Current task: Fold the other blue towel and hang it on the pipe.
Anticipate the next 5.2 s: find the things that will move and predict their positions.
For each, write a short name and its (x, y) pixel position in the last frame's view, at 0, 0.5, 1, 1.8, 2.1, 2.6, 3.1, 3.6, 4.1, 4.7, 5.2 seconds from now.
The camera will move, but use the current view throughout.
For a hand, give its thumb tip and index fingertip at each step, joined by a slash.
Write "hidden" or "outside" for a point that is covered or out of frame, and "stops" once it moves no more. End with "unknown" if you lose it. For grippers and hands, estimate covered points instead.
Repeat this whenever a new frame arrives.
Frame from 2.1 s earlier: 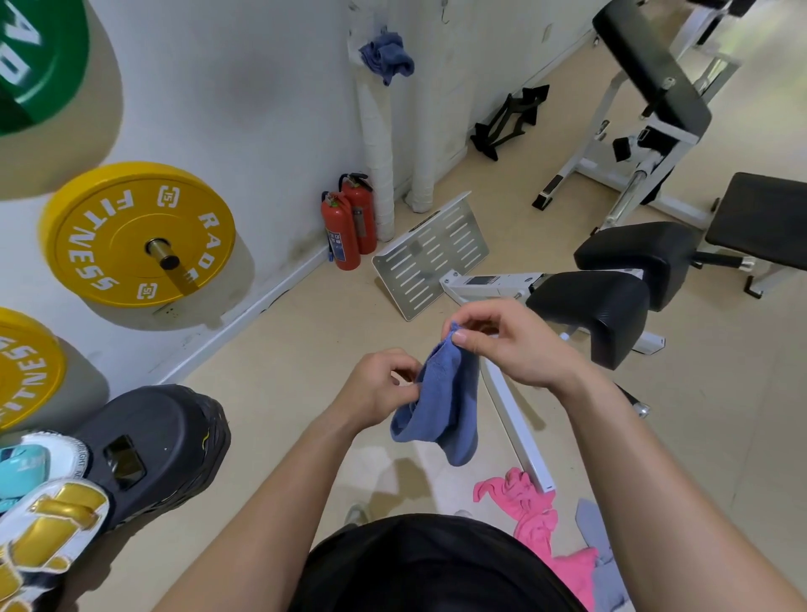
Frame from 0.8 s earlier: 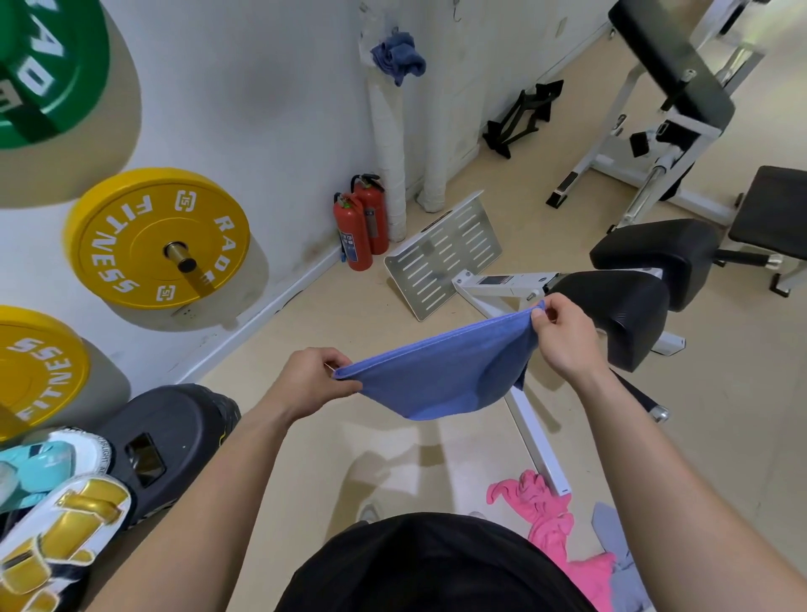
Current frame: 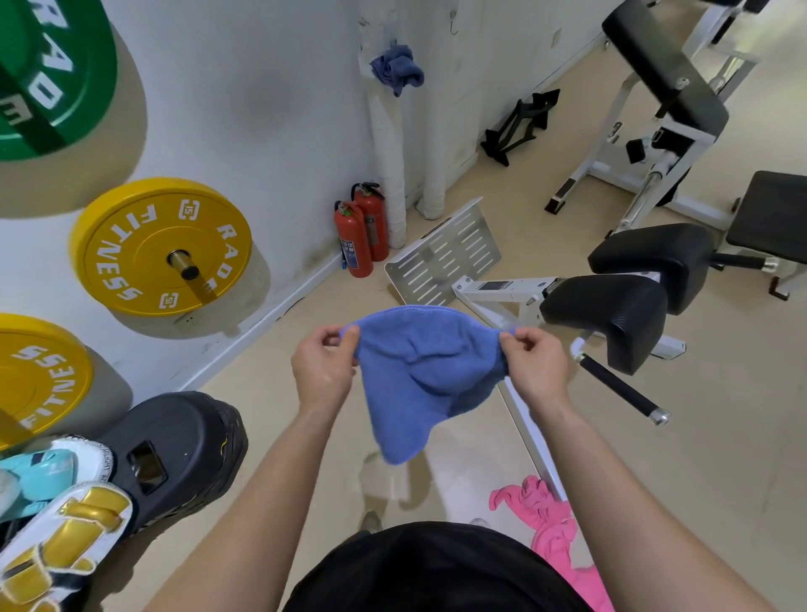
blue towel: (422, 372) (427, 405) (426, 386) (420, 377) (403, 393) (429, 325) (419, 344) (422, 367) (422, 389) (423, 371) (428, 387)
left hand: (352, 328)/(352, 335) (418, 374)/(428, 364) (399, 375)/(413, 356) (404, 353)/(407, 334) (415, 345)/(407, 317) (386, 390)/(379, 396) (322, 328)/(327, 333) (346, 326)/(342, 352) (413, 350)/(422, 367) (408, 371)/(404, 371) (385, 337)/(386, 356)
right hand: (503, 339)/(505, 355) (431, 374)/(426, 370) (437, 372)/(432, 367) (483, 363)/(466, 348) (418, 347)/(421, 341) (466, 250)/(459, 252) (516, 298)/(517, 307) (501, 332)/(499, 342) (421, 368)/(429, 365) (431, 396)/(442, 337) (454, 357)/(451, 352)

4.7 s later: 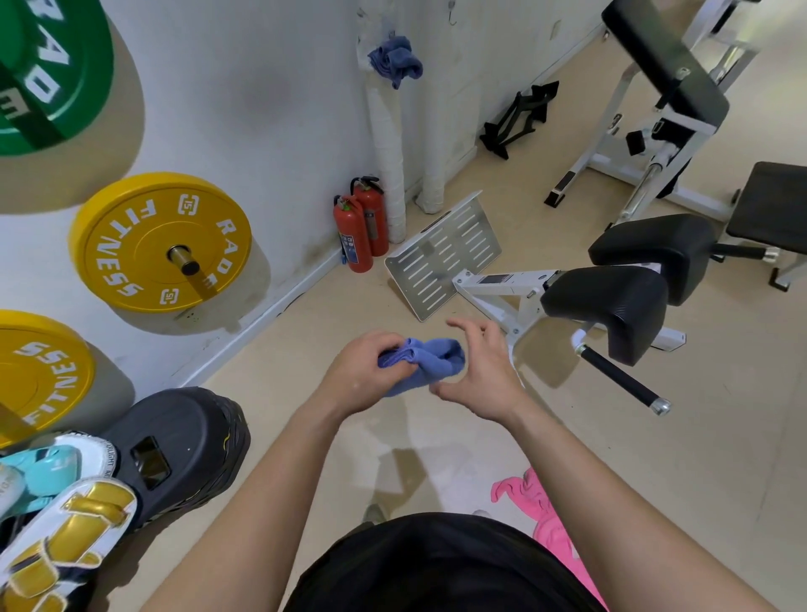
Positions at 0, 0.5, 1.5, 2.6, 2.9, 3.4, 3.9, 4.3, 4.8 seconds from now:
blue towel: (426, 361) (430, 377) (472, 245) (465, 42) (460, 27) (451, 39) (453, 51) (461, 38) (458, 41)
left hand: (411, 361)/(406, 361) (387, 328)/(389, 347) (442, 196)/(443, 213) (445, 6)/(441, 7) outside (440, 15)/(438, 14) (441, 31)/(438, 40) (453, 5)/outside (461, 28)/(449, 18)
right hand: (434, 386)/(444, 327) (456, 347)/(453, 342) (503, 187)/(502, 204) (476, 8)/(479, 10) (470, 1)/outside (463, 17)/(463, 10) (461, 21)/(459, 21) (455, 14)/(460, 21) (460, 10)/(458, 9)

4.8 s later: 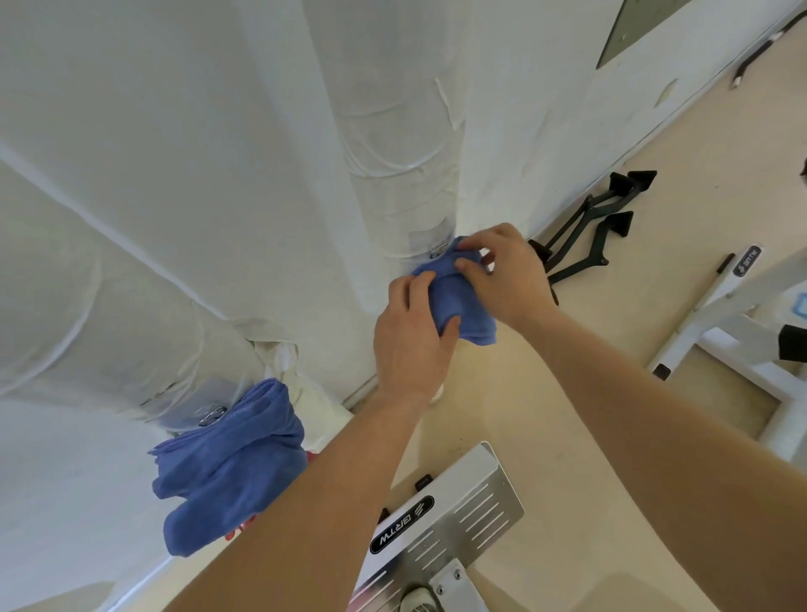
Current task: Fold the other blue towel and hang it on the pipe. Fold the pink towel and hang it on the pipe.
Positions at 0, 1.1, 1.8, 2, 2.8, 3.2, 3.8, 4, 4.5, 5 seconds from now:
left hand: (456, 315)/(429, 278) (440, 302)/(428, 281) (407, 308)/(399, 285) (388, 337)/(368, 300) outside outside unknown
right hand: (461, 261)/(459, 248) (469, 282)/(458, 246) (485, 296)/(480, 257) (505, 323)/(501, 278) outside unknown

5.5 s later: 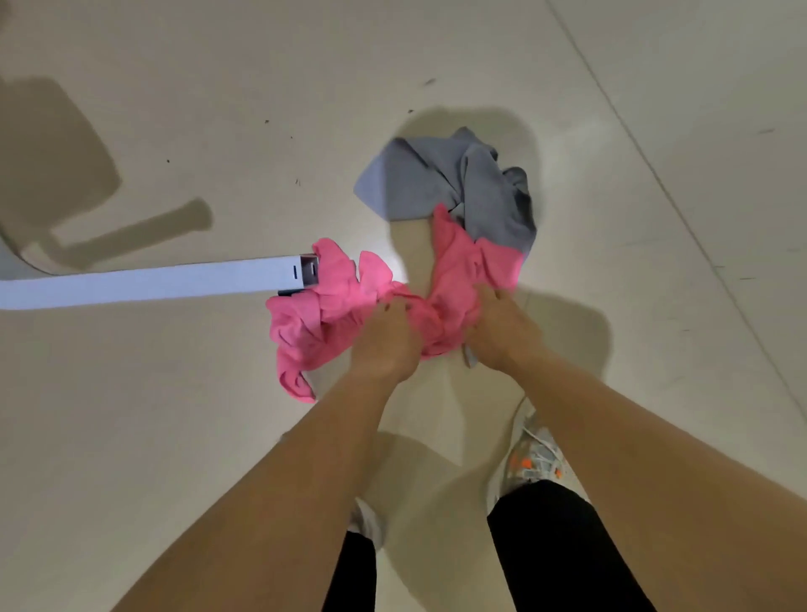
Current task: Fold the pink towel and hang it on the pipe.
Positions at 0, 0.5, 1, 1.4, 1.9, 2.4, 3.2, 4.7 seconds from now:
pink towel: (454, 288) (442, 315) (460, 341) (454, 593) hidden hidden hidden hidden
left hand: (405, 334)/(406, 308) (401, 307)/(405, 310) (578, 583)/(568, 568) unknown
right hand: (474, 327)/(479, 295) (477, 285)/(489, 274) (765, 460)/(650, 371) unknown

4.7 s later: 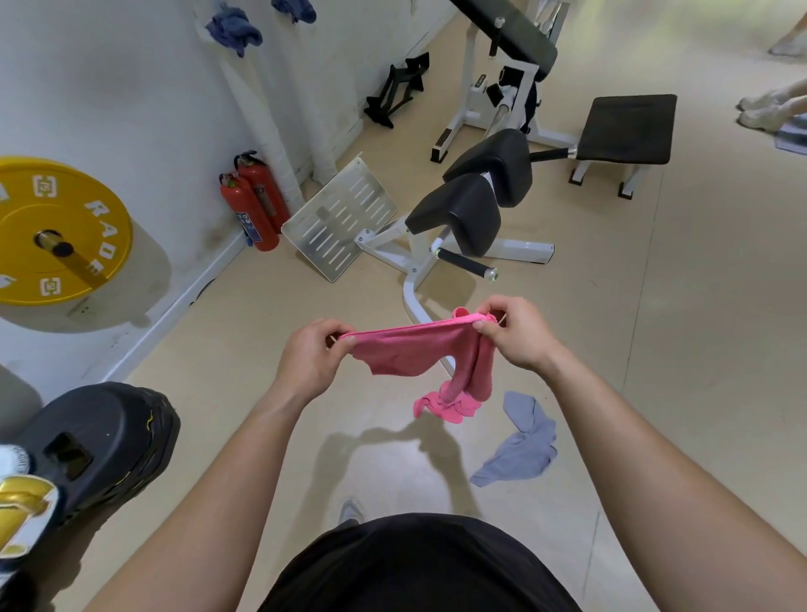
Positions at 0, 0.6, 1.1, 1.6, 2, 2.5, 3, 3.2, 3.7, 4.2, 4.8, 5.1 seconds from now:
pink towel: (429, 351) (413, 419) (435, 410) (411, 419) (424, 410) (423, 382) (417, 376) (427, 375) (415, 372) (415, 361) (413, 404) (411, 396)
left hand: (353, 337)/(358, 342) (417, 362)/(415, 355) (422, 382)/(429, 379) (423, 368)/(422, 367) (418, 373)/(419, 362) (351, 396)/(369, 388) (315, 387)/(325, 378) (331, 387)/(337, 380) (336, 338)/(341, 345) (357, 344)/(352, 356) (408, 379)/(409, 375) (401, 383)/(413, 379)
right hand: (476, 321)/(475, 326) (433, 374)/(435, 360) (436, 376)/(435, 374) (430, 374)/(424, 370) (426, 366)/(423, 364) (456, 314)/(455, 314) (505, 321)/(504, 322) (507, 321)/(505, 323) (518, 335)/(515, 338) (480, 346)/(480, 348) (419, 390)/(422, 390) (405, 391)/(414, 385)

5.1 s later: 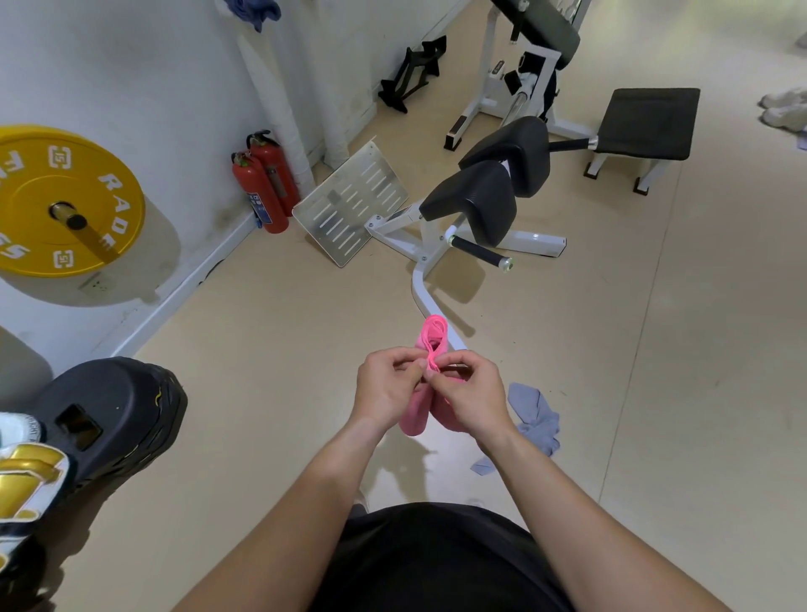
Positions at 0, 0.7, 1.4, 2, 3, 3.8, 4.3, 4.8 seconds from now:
pink towel: (430, 379) (431, 395) (439, 404) (444, 386) (451, 365) (422, 341) (441, 306) (415, 332)
left hand: (419, 366)/(433, 361) (383, 365)/(386, 375) (401, 379)/(402, 378) (385, 372)/(391, 377) (419, 348)/(411, 348) (417, 323)/(412, 308) (384, 368)/(384, 362) (401, 321)/(403, 311)
right hand: (424, 373)/(434, 367) (440, 376)/(439, 372) (441, 373)/(438, 369) (466, 363)/(463, 357) (495, 334)/(494, 328) (418, 290)/(430, 298) (476, 202)/(469, 209) (405, 322)/(400, 282)

